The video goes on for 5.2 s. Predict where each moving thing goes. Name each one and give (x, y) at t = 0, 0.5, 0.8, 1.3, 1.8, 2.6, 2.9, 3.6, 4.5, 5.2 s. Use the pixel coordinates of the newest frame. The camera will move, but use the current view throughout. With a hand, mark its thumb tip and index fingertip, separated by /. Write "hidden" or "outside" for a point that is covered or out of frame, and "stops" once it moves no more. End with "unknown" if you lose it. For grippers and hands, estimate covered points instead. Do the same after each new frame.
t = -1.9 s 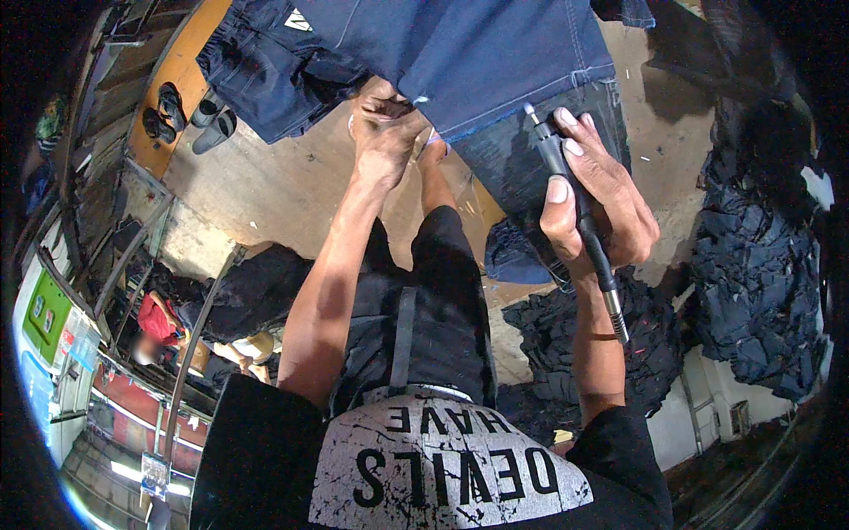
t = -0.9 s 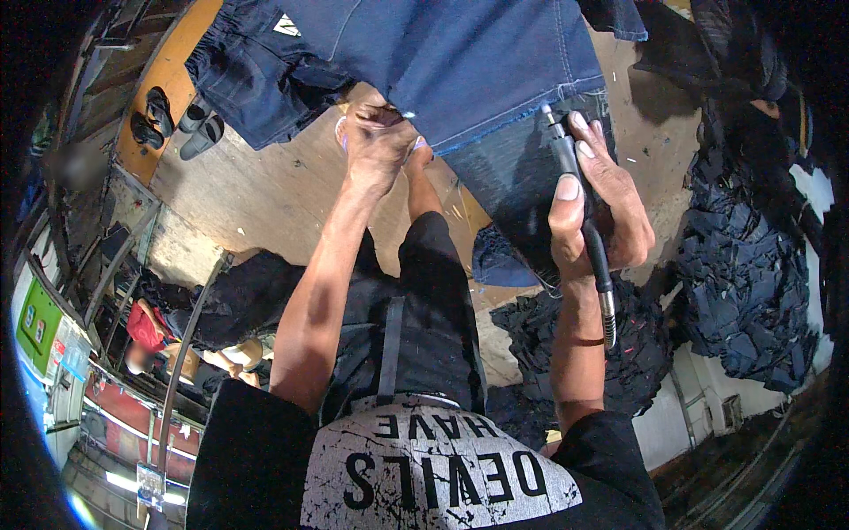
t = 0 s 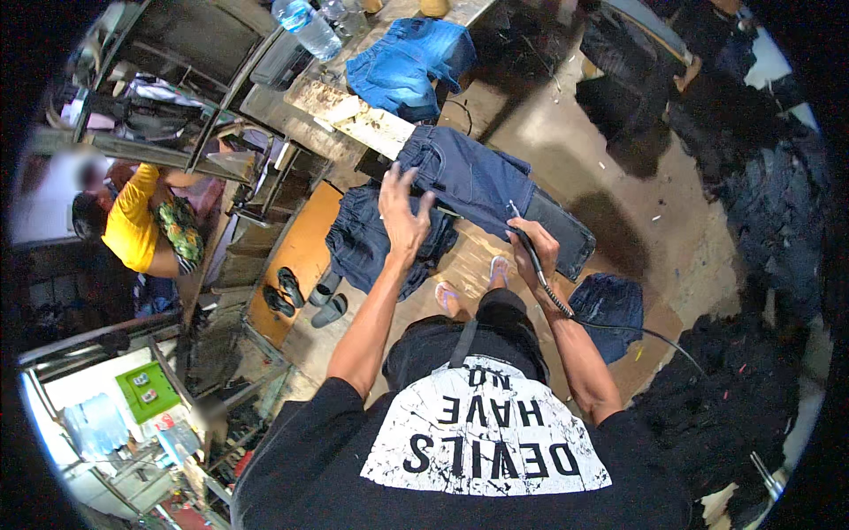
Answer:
black rotary grinder handpiece with flexible shaft: (520, 231) (600, 199) (530, 193) (467, 183) (463, 185) (468, 181) (484, 163) (473, 176) (484, 167) (487, 164)
dark denim shorts: (464, 175) (446, 205) (470, 210) (479, 205) hidden hidden hidden hidden hidden (481, 215)
left hand: (435, 192)/(420, 171) (522, 143)/(519, 119) (455, 174)/(446, 153) (451, 184)/(440, 153) unknown
right hand: (514, 234)/(511, 223) (579, 183)/(587, 177) (528, 191)/(527, 180) (469, 185)/(468, 171) (466, 186)/(463, 175) (470, 185)/(469, 172) (484, 167)/(484, 159) (476, 176)/(474, 168) (487, 169)/(486, 159) (489, 167)/(489, 157)

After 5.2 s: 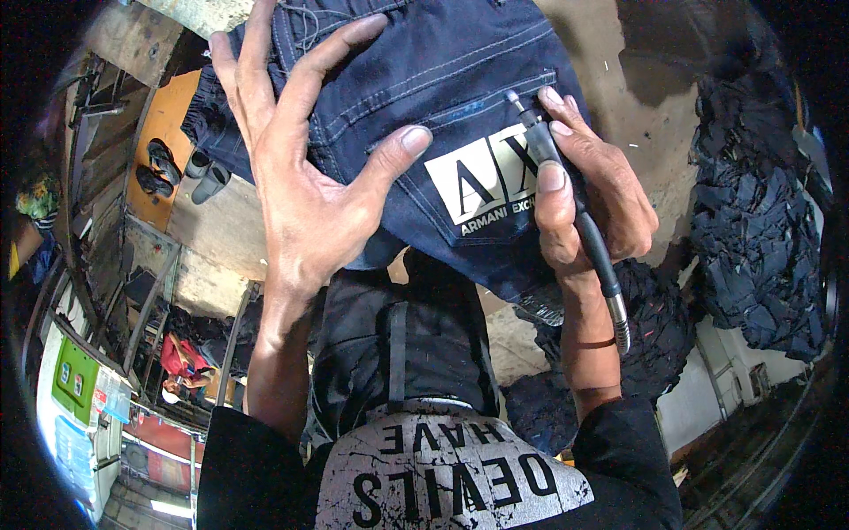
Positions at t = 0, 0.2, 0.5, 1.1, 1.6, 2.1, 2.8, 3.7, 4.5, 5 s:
black rotary grinder handpiece with flexible shaft: (541, 143) (544, 142) (551, 140) (632, 283) (626, 273) (587, 273) (558, 232) (471, 239) (477, 232) (530, 195)
dark denim shorts: (438, 119) (439, 121) (432, 143) (420, 181) (547, 269) (539, 251) (490, 202) (482, 213) (468, 223) (470, 228)
right hand: (545, 156)/(556, 124) (551, 159)/(561, 124) (559, 158)/(567, 125) (627, 245)/(637, 232) (625, 257)/(637, 251) (568, 260)/(595, 263) (566, 238)/(572, 199) (490, 250)/(481, 225) (496, 246)/(489, 214) (551, 217)/(543, 174)

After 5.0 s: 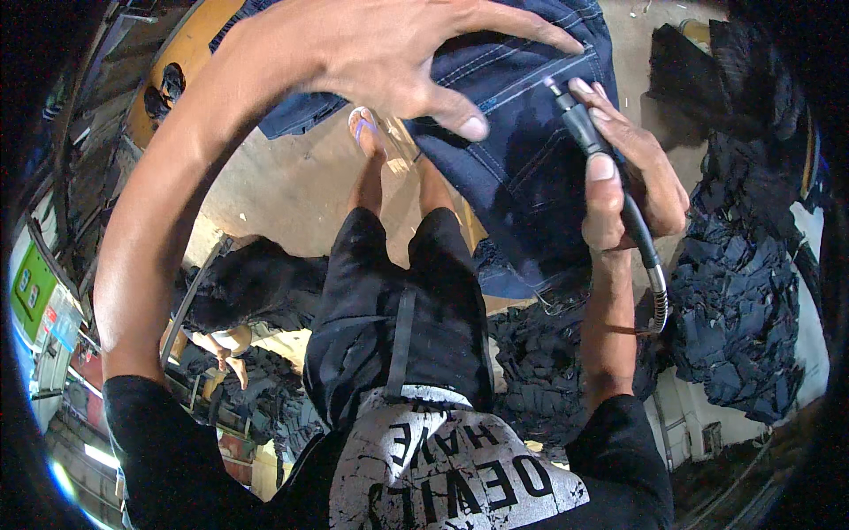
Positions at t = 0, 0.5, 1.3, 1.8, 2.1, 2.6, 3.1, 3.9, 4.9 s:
black rotary grinder handpiece with flexible shaft: (581, 127) (555, 132) (572, 123) (594, 114) (592, 112) (602, 109) (691, 198) (583, 354) (457, 346)
dark denim shorts: (524, 132) (526, 130) (523, 129) (541, 116) (535, 113) (537, 111) (557, 132) (558, 300) (537, 279)
left hand: (462, 125)/(577, 44) (457, 116)/(568, 37) (456, 118)/(569, 39) (473, 128)/(587, 45) (468, 119)/(572, 41) (474, 122)/(577, 41) (530, 61)/outside (537, 326)/(547, 307) (260, 209)/(270, 187)
right hand: (599, 151)/(596, 111) (574, 151)/(570, 121) (593, 145)/(591, 110) (613, 136)/(610, 102) (610, 135)/(608, 99) (619, 129)/(616, 97) (689, 206)/(681, 175) (592, 338)/(602, 335) (460, 333)/(466, 332)

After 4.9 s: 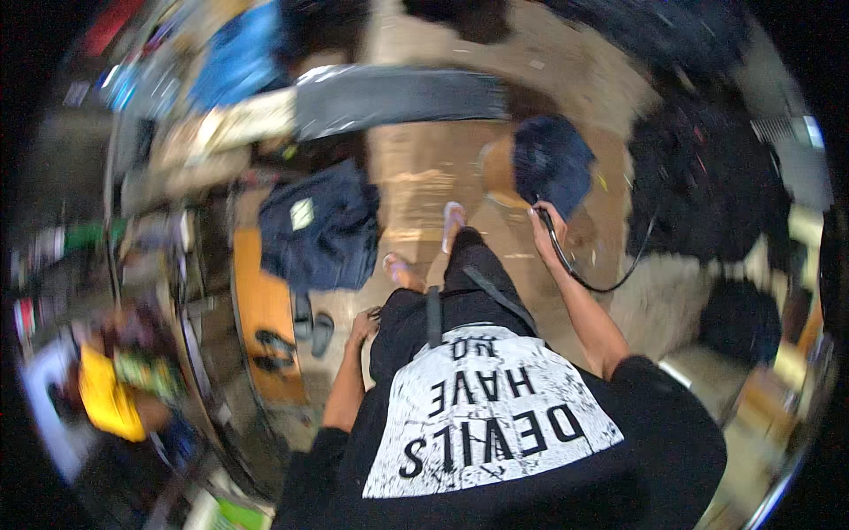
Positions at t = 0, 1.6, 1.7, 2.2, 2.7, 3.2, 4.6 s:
black rotary grinder handpiece with flexible shaft: (545, 220) (485, 133) (394, 120) (458, 94) (440, 85) (447, 81) (377, 57)
dark denim shorts: (320, 228) (455, 122) (423, 105) (414, 105) (390, 116) (368, 116) (390, 120)
small tan cardboard piece: hidden hidden hidden hidden hidden (210, 136) (351, 92)
left hand: (384, 315)/(379, 303) (451, 81)/(471, 75) (371, 70)/(385, 62) (395, 91)/(386, 64) (391, 90)/(367, 61) (221, 131)/(193, 136) (345, 87)/(343, 75)
right hand: (531, 210)/(536, 208) (488, 132)/(500, 115) (388, 115)/(394, 93) (440, 96)/(452, 76) (416, 88)/(423, 72) (423, 84)/(430, 70) (360, 71)/(358, 50)

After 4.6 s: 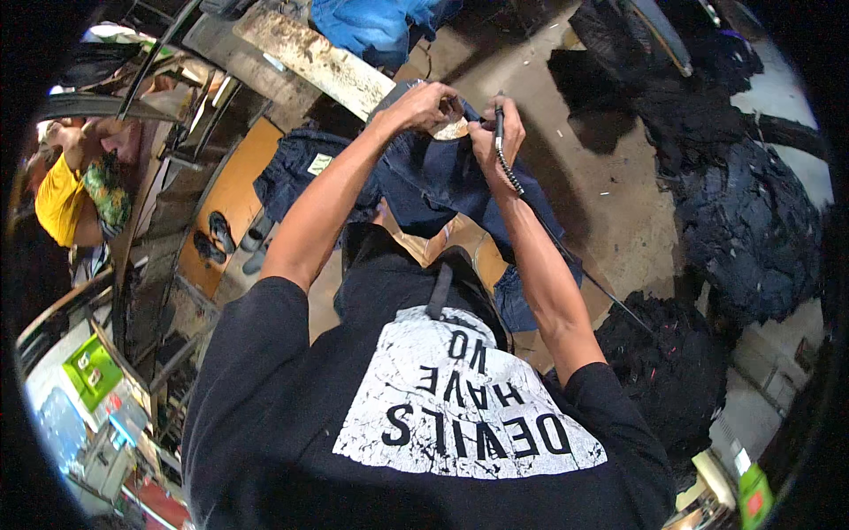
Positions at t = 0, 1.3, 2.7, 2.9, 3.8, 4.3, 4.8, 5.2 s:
black rotary grinder handpiece with flexible shaft: (499, 123) (447, 156) (448, 156) (452, 155) (476, 148) (467, 153) stops
small tan cardboard piece: (451, 129) (431, 135) (427, 130) (428, 129) (440, 131) stops
left hand: (450, 120)/(458, 107) (426, 147)/(441, 130) (428, 144)/(442, 124) (432, 145)/(448, 123) (443, 144)/(444, 121) (454, 143)/(455, 120) (449, 147)/(452, 124) (452, 143)/(456, 118)
right hand: (475, 121)/(492, 102) (455, 163)/(455, 145) (455, 163)/(454, 148) (465, 161)/(464, 145) (482, 155)/(480, 141) (474, 158)/(472, 143) stops

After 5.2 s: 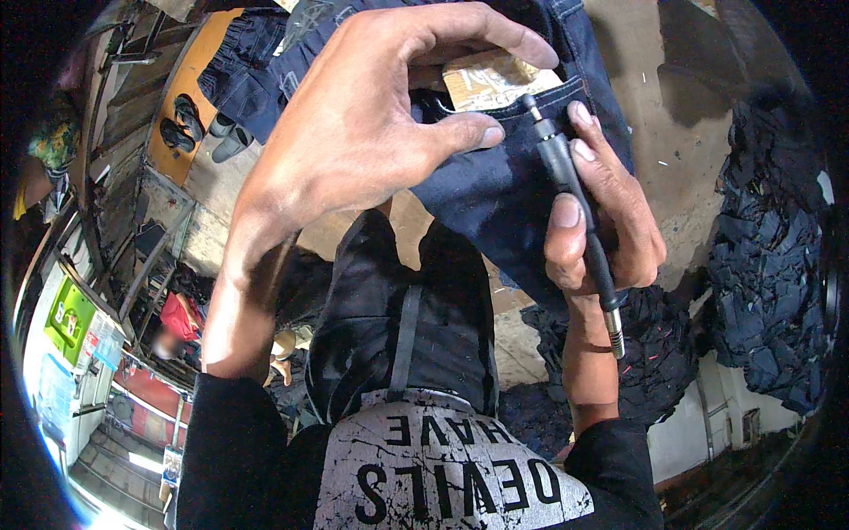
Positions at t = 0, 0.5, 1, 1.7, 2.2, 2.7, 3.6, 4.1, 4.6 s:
black rotary grinder handpiece with flexible shaft: (556, 156) (607, 166) (593, 146) (584, 147) (593, 146) (596, 143) (687, 217) (628, 314) (635, 207)
dark denim shorts: (497, 166) hidden hidden hidden hidden hidden (504, 113) (504, 113) (453, 84)
right hand: (566, 186)/(574, 142) (605, 201)/(624, 146) (604, 174)/(614, 127) (604, 170)/(611, 128) (606, 171)/(613, 131) (603, 170)/(611, 130) (712, 224)/(692, 175) (636, 292)/(652, 274) (592, 192)/(640, 172)

